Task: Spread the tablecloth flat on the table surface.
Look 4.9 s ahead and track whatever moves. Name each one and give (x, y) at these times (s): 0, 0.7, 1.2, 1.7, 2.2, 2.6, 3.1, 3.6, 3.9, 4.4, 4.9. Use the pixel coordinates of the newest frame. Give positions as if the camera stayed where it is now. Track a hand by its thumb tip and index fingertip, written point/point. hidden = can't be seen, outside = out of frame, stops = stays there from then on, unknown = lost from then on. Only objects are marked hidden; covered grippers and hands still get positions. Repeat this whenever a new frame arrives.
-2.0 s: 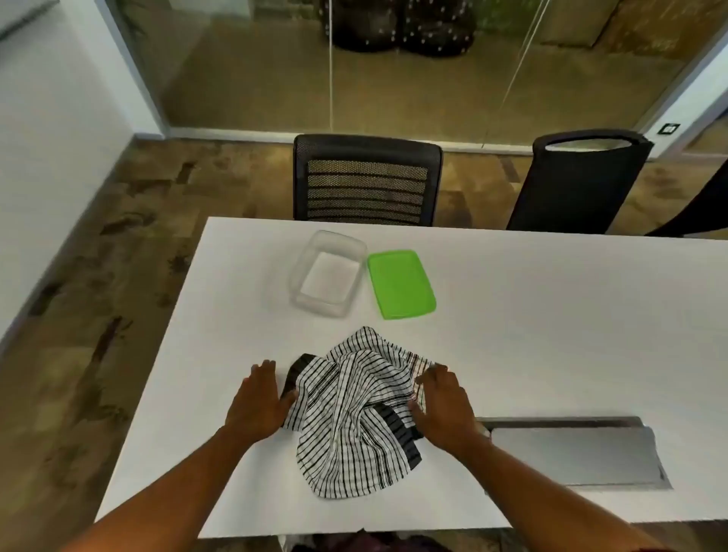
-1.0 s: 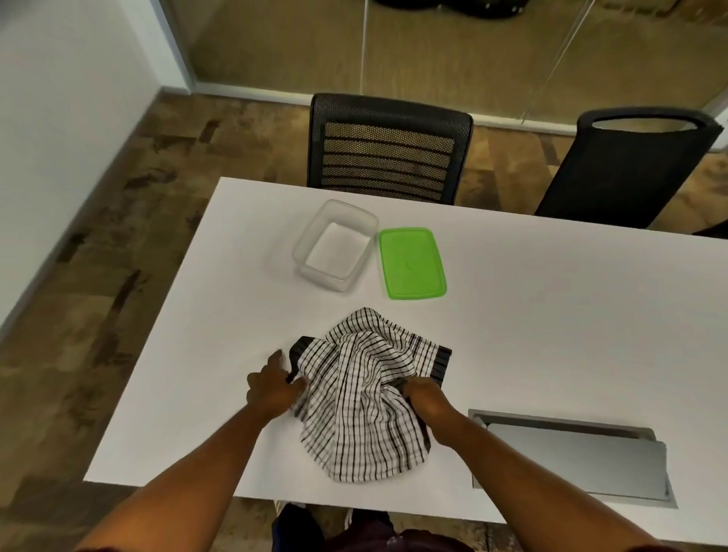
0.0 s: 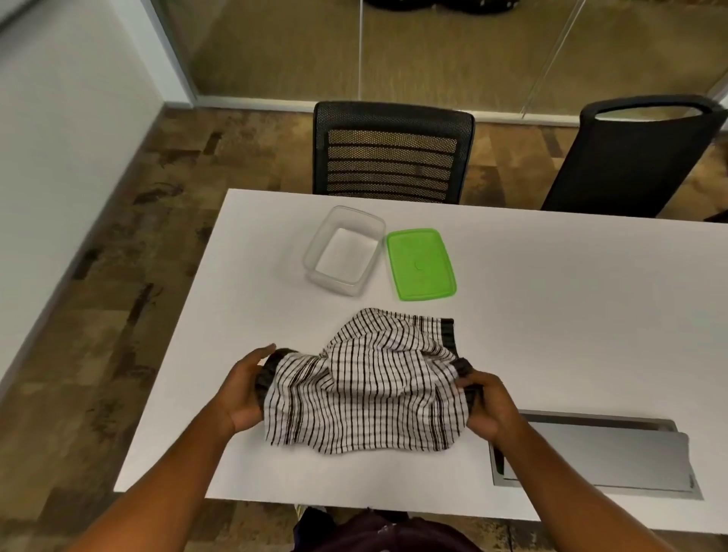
black and white checked cloth: (370, 384) (363, 393) (362, 382) (358, 357) (360, 321) (355, 361) (352, 406) (351, 387) (345, 374) (343, 375) (344, 382)
left hand: (286, 353)/(299, 363) (276, 344)/(288, 362) (260, 354)/(246, 330) (240, 343)/(238, 322) (214, 306)/(212, 302) (218, 305)/(213, 297) (253, 430)/(230, 414) (258, 411)/(253, 409) (256, 411)/(248, 404) (244, 421)/(240, 434) (231, 443)/(235, 441)
right hand: (451, 385)/(437, 367) (449, 376)/(443, 369) (479, 352)/(476, 341) (477, 353)/(477, 325) (493, 295)/(494, 294) (469, 294)/(465, 296) (448, 411)/(466, 404) (439, 386)/(439, 394) (445, 406)/(450, 390) (453, 394)/(458, 406) (456, 415)/(460, 428)

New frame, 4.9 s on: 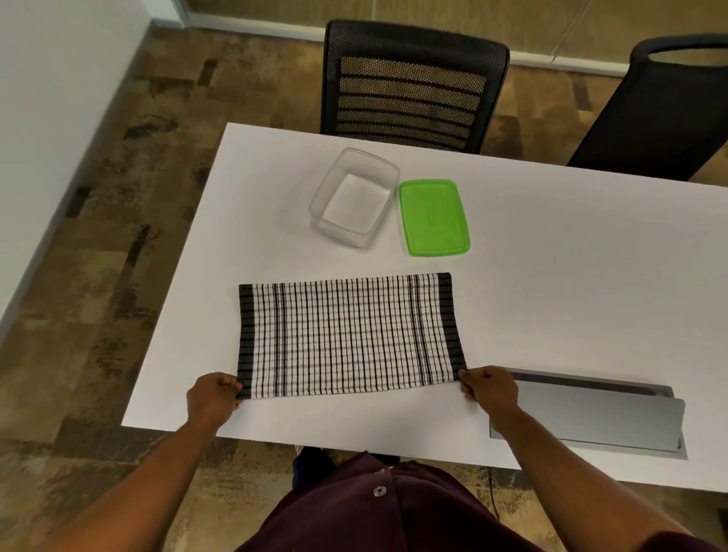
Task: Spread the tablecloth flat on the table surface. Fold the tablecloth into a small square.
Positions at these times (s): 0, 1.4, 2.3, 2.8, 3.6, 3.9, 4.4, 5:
black and white checked cloth: (349, 335) (350, 318) (350, 324) (349, 324) (348, 323) (347, 323) (347, 325) (313, 321)
left hand: (236, 388)/(240, 386) (243, 341)/(243, 336) (249, 365)/(246, 364) (251, 369)/(240, 339) (279, 370)/(277, 284) (324, 361)/(309, 297) (343, 377)/(334, 318) (264, 354)/(256, 316)
right hand: (460, 372)/(463, 384) (467, 334)/(466, 336) (457, 364)/(457, 370) (445, 356)/(456, 337) (414, 352)/(425, 283) (429, 319)/(460, 312) (427, 320)/(431, 315) (336, 295)/(330, 272)

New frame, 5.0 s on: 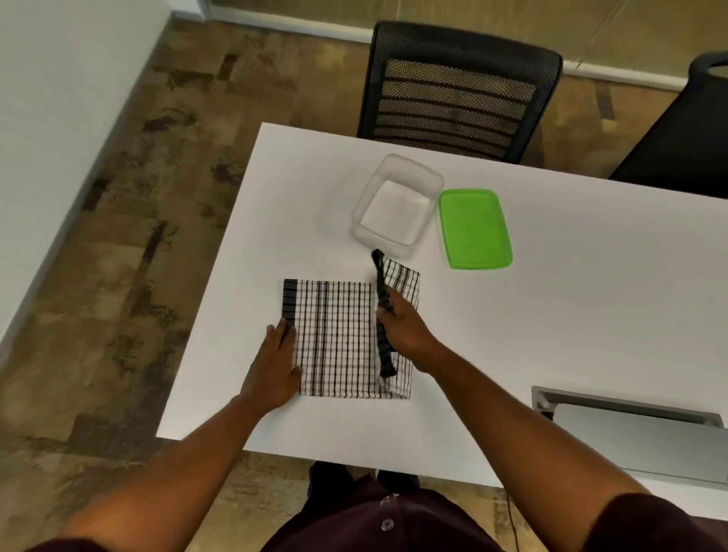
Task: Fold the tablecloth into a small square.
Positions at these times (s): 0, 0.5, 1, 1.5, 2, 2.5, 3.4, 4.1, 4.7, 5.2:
black and white checked cloth: (354, 335) (337, 335) (330, 336) (329, 336) (336, 344) (339, 345) (342, 350) (341, 349) (341, 344) (344, 337)
left hand: (300, 366)/(292, 325) (285, 368)/(282, 330) (273, 358)/(279, 326) (277, 357)/(264, 364) (310, 396)/(316, 329) (307, 383)/(298, 351) (296, 405)/(316, 385) (283, 399)/(301, 385) (291, 334)/(290, 328) (300, 324)/(290, 297)
right hand: (382, 310)/(374, 284) (300, 330)/(307, 299) (274, 353)/(293, 316) (329, 351)/(331, 318) (375, 379)/(385, 340) (389, 368)/(408, 346) (385, 393)/(407, 381) (385, 403)/(381, 389) (388, 331)/(389, 340) (397, 317)/(394, 324)

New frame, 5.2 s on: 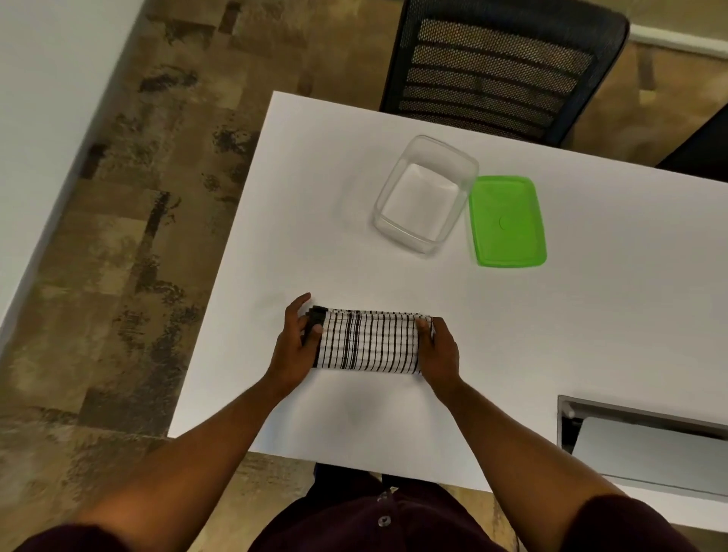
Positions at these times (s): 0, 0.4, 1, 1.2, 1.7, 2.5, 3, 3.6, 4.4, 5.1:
black and white checked cloth: (366, 340) (363, 341) (361, 350) (359, 349) (358, 349) (355, 350) (355, 351) (358, 349) (366, 360) (413, 340)
left hand: (320, 327)/(310, 296) (309, 337)/(324, 324) (317, 373)/(307, 317) (313, 365)/(304, 322) (302, 362)/(313, 333) (328, 369)/(326, 328) (333, 367)/(321, 327) (333, 360)/(325, 319) (363, 339)/(352, 345) (387, 338)/(398, 317)
right hand: (423, 320)/(418, 326) (416, 317)/(421, 322) (409, 356)/(419, 326) (408, 346)/(416, 334) (414, 327)/(416, 330) (364, 366)/(364, 332) (368, 365)/(391, 319) (409, 364)/(441, 357) (386, 367)/(383, 370) (426, 354)/(434, 332)

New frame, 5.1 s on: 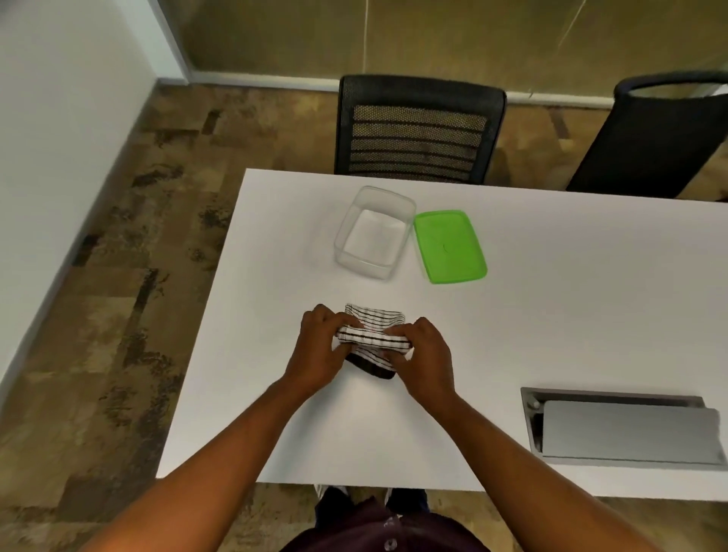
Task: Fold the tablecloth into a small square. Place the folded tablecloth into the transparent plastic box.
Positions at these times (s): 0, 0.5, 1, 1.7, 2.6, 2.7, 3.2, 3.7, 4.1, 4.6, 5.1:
black and white checked cloth: (373, 340) (406, 339) (414, 333) (428, 299) (429, 289) (429, 289) (421, 321) (400, 350) (389, 352) (389, 361) (385, 369)
transparent plastic box: (375, 232) (375, 232) (375, 232) (375, 232) (374, 230) (371, 236) (391, 324) (408, 349) (409, 350) stops
left hand: (351, 343)/(358, 322) (398, 336)/(401, 333) (405, 327)/(392, 331) (405, 291)/(407, 308) (357, 262)/(361, 260) (348, 269)/(356, 266) (346, 330)/(355, 332) (356, 362)/(361, 358) stops
right hand: (386, 351)/(390, 331) (421, 311)/(423, 309) (428, 340)/(424, 329) (439, 302)/(432, 292) (436, 288)/(436, 278) (435, 290)/(435, 278) (435, 322)/(427, 303) (407, 362)/(405, 345) (392, 356)/(396, 352) (396, 364)/(406, 365) (399, 380)/(396, 340)

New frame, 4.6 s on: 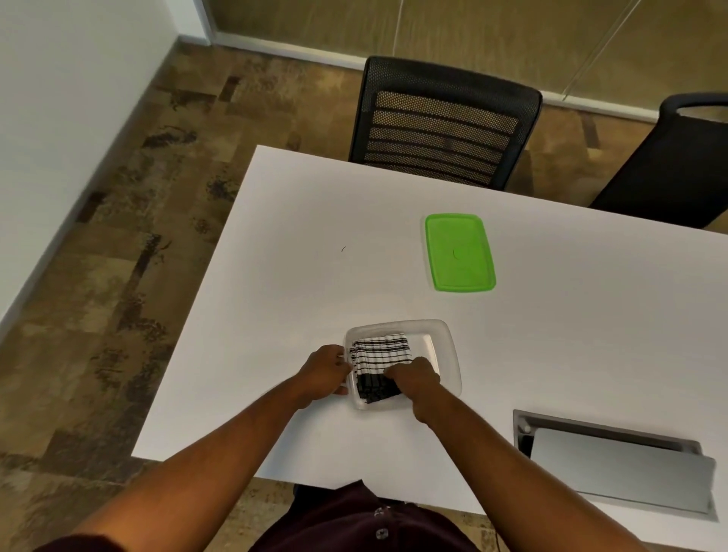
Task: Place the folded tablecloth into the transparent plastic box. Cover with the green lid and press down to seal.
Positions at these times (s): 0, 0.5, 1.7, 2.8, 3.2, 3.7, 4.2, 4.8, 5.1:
green plastic lid: (460, 253) (460, 253) (460, 253) (458, 254) (457, 253) (446, 253) (415, 304) (399, 362) (398, 372)
left hand: (351, 363)/(352, 361) (350, 365)/(352, 362) (346, 366)/(352, 354) (423, 263)/(420, 258) (442, 254)/(441, 256) (392, 220)/(420, 253) (375, 274)/(391, 276) (348, 338)/(349, 328) (353, 346)/(342, 328)
right hand: (386, 373)/(397, 374) (388, 389)/(390, 347) (362, 385)/(363, 345) (483, 277)/(495, 272) (483, 279)/(490, 272) (494, 283)/(494, 267) (463, 351)/(468, 323) (465, 368)/(460, 350) (457, 380)/(460, 359)

